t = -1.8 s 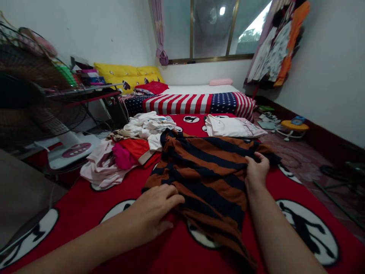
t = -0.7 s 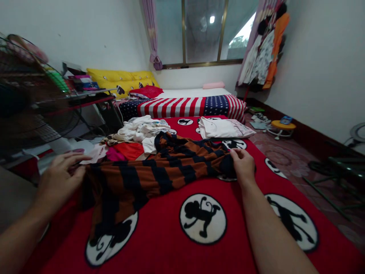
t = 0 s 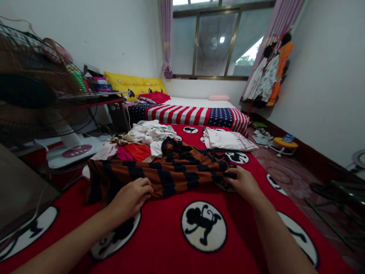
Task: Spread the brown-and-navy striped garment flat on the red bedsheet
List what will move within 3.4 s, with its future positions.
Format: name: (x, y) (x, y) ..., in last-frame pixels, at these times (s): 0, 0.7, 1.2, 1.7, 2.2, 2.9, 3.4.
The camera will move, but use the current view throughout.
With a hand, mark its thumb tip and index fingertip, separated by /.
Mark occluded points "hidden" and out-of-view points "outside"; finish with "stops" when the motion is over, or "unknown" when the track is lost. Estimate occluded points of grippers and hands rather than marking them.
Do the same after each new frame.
brown-and-navy striped garment: (168, 175) (179, 208) (169, 197) (181, 208) (181, 207) (183, 211) (191, 197)
red-orange garment: (139, 152) (139, 152) (139, 152) (136, 152) (139, 148) (142, 144) (142, 144)
left hand: (149, 193)/(152, 197) (154, 182)/(158, 182) (150, 178)/(152, 171) (139, 173)/(147, 161) (146, 154)/(153, 146) (154, 182)/(156, 179) (166, 128)/(167, 127)
right hand: (225, 177)/(223, 174) (232, 184)/(230, 183) (183, 157)/(185, 147) (238, 175)/(236, 175) (233, 180)/(232, 180) (246, 173)/(246, 171) (285, 149)/(285, 142)

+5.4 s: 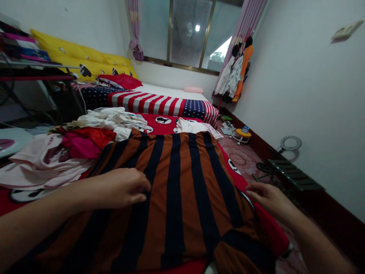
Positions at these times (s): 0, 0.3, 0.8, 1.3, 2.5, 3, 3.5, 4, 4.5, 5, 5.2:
brown-and-navy striped garment: (165, 202) (172, 197) (164, 195) (166, 197) (168, 198) (168, 194) (167, 195) (168, 195) (170, 194) (169, 196) (168, 197)
left hand: (143, 198)/(145, 197) (181, 168)/(181, 157) (178, 167)/(180, 157) unknown
right hand: (246, 192)/(245, 195) (224, 169)/(224, 170) (186, 185)/(176, 182) (210, 177)/(215, 177) (237, 177)/(241, 180) (214, 149)/(216, 153) (213, 142)/(217, 147) (211, 154)/(213, 153) (231, 148)/(235, 148) (235, 159)/(238, 160) (238, 169)/(247, 178)

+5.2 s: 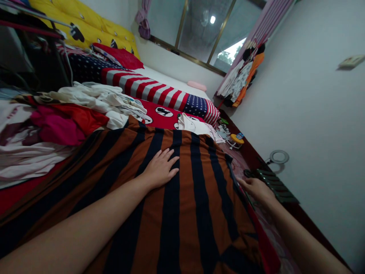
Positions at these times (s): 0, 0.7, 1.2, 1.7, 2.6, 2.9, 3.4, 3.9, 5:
brown-and-navy striped garment: (162, 201) (162, 201) (163, 195) (164, 193) stops
left hand: (178, 169)/(179, 158) (178, 169)/(179, 158) (179, 170)/(180, 158) (179, 169)/(180, 157) (179, 170)/(179, 157) (179, 169)/(179, 157) (179, 169)/(180, 157) (179, 169)/(179, 157) (151, 153)/(148, 157)
right hand: (237, 179)/(244, 189) (245, 199)/(254, 203) (213, 143)/(212, 141) (206, 139)/(206, 137) (210, 131)/(213, 127) (214, 146)/(215, 142) (222, 149)/(222, 149) (199, 147)/(197, 146) (181, 156)/(179, 157)

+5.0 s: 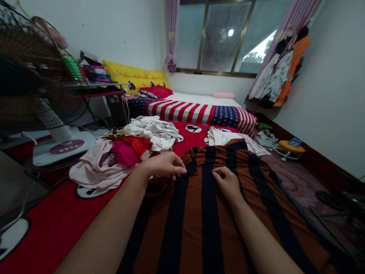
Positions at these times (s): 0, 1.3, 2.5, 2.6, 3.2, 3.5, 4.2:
brown-and-navy striped garment: (202, 213) (202, 211) (199, 207) (199, 206) (197, 203) stops

